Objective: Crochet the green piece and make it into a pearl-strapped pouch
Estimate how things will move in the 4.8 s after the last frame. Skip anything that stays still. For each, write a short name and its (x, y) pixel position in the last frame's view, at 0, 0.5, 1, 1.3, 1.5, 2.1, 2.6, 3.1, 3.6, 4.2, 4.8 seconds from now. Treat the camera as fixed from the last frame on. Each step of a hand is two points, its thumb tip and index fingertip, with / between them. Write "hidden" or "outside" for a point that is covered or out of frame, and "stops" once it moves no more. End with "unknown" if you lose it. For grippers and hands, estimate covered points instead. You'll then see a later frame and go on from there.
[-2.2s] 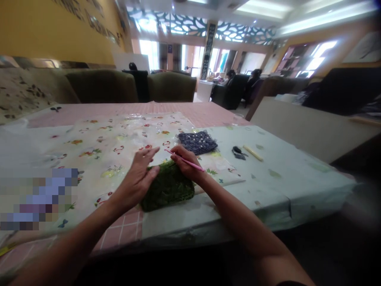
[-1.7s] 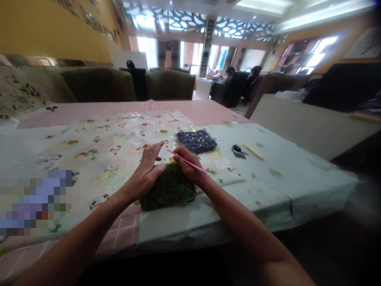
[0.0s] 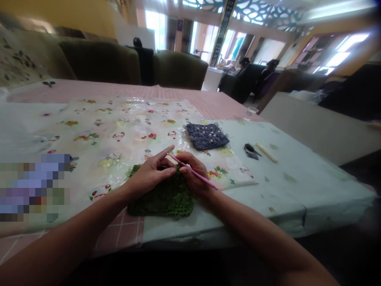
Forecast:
green crocheted piece: (163, 195) (152, 199) (148, 197) (150, 193) (154, 195) (163, 199) (152, 194) (159, 200) (159, 206) (164, 207) (151, 200)
pink crochet hook: (193, 172) (196, 171) (200, 171) (193, 183) (191, 183) (193, 187) (203, 172) (200, 182) (198, 182) (193, 193) (202, 172)
left hand: (177, 168)/(178, 150) (171, 174)/(176, 149) (166, 172)/(175, 157) (166, 168)/(173, 154) (169, 168)/(173, 150) (174, 170)/(179, 155) (168, 168)/(173, 152) (177, 172)/(179, 169) (178, 173)/(171, 145) (179, 176)/(184, 156) (171, 173)/(178, 156)
right hand: (181, 169)/(175, 160) (181, 172)/(173, 169) (181, 173)/(174, 174) (176, 173)/(173, 175) (173, 172)/(175, 176) (175, 177)/(174, 174) (184, 171)/(183, 176) (182, 168)/(179, 170) (178, 176)/(175, 174) (177, 181)/(178, 176) (184, 172)/(182, 178)

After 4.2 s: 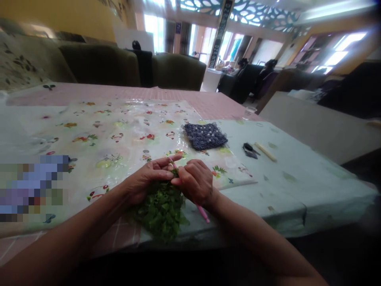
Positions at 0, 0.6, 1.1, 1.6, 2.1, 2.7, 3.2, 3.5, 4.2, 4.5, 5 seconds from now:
green crocheted piece: (160, 206) (148, 200) (154, 200) (150, 193) (164, 195) (152, 192) (160, 204) (156, 207) (149, 200) (148, 202) (156, 200)
pink crochet hook: (190, 191) (198, 171) (201, 175) (201, 173) (187, 189) (199, 173) (196, 184) (194, 184) (195, 185) (200, 175) (202, 176)
left hand: (176, 175)/(181, 155) (168, 172)/(175, 156) (170, 177)/(177, 164) (164, 169)/(171, 152) (174, 169)/(172, 150) (164, 166)/(168, 152) (176, 172)/(178, 161) (178, 175)/(175, 151) (166, 170)/(174, 151) (170, 175)/(176, 158) (169, 176)/(176, 164)
right hand: (173, 180)/(174, 175) (180, 171)/(179, 177) (181, 169)/(176, 167) (180, 170)/(178, 174) (176, 168)/(180, 178) (179, 172)/(180, 176) (177, 172)/(179, 174) (173, 175)/(177, 180) (179, 179)/(179, 178) (180, 176)/(179, 179) (181, 172)/(177, 171)

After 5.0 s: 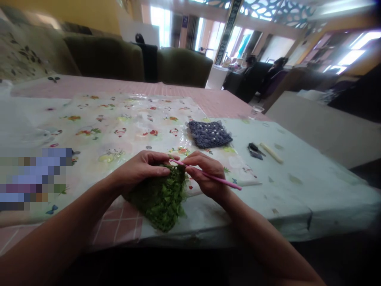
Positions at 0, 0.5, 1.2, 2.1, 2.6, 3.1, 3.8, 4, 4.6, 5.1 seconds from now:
green crocheted piece: (158, 197) (154, 190) (165, 198) (164, 206) (163, 203) (166, 202) (153, 195) (156, 201) (155, 196) (159, 190)
pink crochet hook: (207, 175) (204, 174) (197, 185) (200, 186) (194, 184) (192, 189) (210, 173) (199, 181) (207, 174) (202, 176)
left hand: (173, 173)/(179, 161) (169, 167)/(175, 156) (173, 169)/(179, 151) (181, 171)/(183, 156) (181, 169)/(176, 146) (183, 172)/(184, 153) (171, 168)/(176, 153) (178, 175)/(182, 161) (170, 170)/(177, 155) (169, 166)/(176, 148)
right hand: (185, 170)/(181, 168) (182, 168)/(180, 172) (177, 176)/(179, 175) (181, 173)/(182, 174) (177, 169)/(182, 176) (178, 174)/(181, 176) (189, 168)/(188, 179) (180, 174)/(180, 176) (185, 172)/(181, 175) (182, 168)/(182, 174)

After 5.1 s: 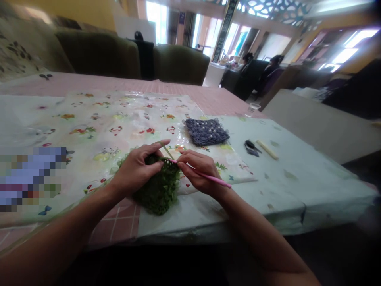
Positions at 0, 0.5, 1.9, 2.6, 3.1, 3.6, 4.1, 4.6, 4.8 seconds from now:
green crocheted piece: (156, 188) (164, 193) (164, 201) (161, 200) (161, 201) (155, 194) (160, 198) (156, 194) (157, 193)
pink crochet hook: (199, 173) (188, 183) (196, 180) (193, 181) (197, 186) (202, 171) (205, 173) (205, 171) (195, 182)
left hand: (166, 164)/(173, 145) (173, 166)/(175, 149) (178, 169)/(178, 149) (179, 166)/(175, 144) (173, 166)/(177, 146) (172, 167)/(176, 150) (169, 158)/(179, 156) (168, 166)/(171, 161) (169, 164)/(175, 155)
right hand: (179, 165)/(179, 171) (176, 165)/(181, 175) (174, 173)/(178, 172) (176, 166)/(180, 175) (176, 177)/(177, 172) (182, 168)/(182, 173) (183, 165)/(178, 166) (182, 168)/(177, 171) (175, 169)/(178, 175)

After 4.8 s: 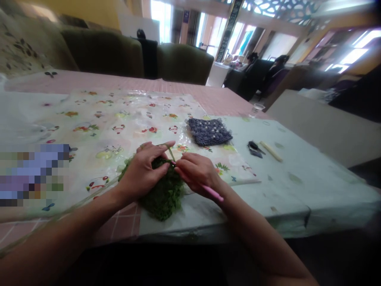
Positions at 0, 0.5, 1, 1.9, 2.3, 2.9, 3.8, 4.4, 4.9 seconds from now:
green crocheted piece: (158, 192) (165, 199) (159, 193) (167, 197) (156, 195) (161, 201) (167, 197) (162, 197) (165, 201)
pink crochet hook: (197, 182) (191, 189) (204, 176) (188, 190) (204, 181) (202, 181) (192, 189) (198, 183) (202, 183)
left hand: (171, 164)/(177, 155) (175, 168)/(182, 153) (168, 160)/(173, 143) (181, 167)/(182, 150) (169, 163)/(176, 145) (178, 174)/(183, 166) (175, 165)/(177, 149) (170, 162)/(175, 143) (177, 171)/(182, 163)
right hand: (177, 168)/(180, 174) (172, 178)/(175, 176) (183, 171)/(179, 173) (176, 169)/(178, 170) (183, 170)/(182, 174) (181, 169)/(175, 164) (177, 168)/(180, 175) (179, 172)/(175, 168) (182, 169)/(182, 171)

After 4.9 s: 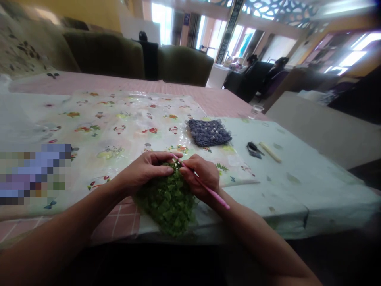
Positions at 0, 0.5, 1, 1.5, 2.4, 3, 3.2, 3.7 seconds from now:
green crocheted piece: (165, 199) (168, 201) (166, 199) (160, 198) (165, 188) (162, 193) (160, 194) (167, 187)
pink crochet hook: (201, 182) (198, 181) (196, 189) (206, 170) (171, 154) (174, 161) (174, 161) (180, 148)
left hand: (176, 171)/(182, 163) (179, 166)/(176, 143) (177, 168)/(183, 150) (174, 166)/(179, 153) (163, 150)/(158, 155) (169, 164)/(163, 167) (168, 165)/(163, 169) (165, 158)/(161, 162)
right hand: (182, 169)/(181, 171) (176, 168)/(180, 173) (178, 174)/(179, 174) (185, 167)/(186, 175) (175, 169)/(181, 163) (173, 206)/(175, 180) (170, 204)/(174, 181) (184, 183)/(193, 161)

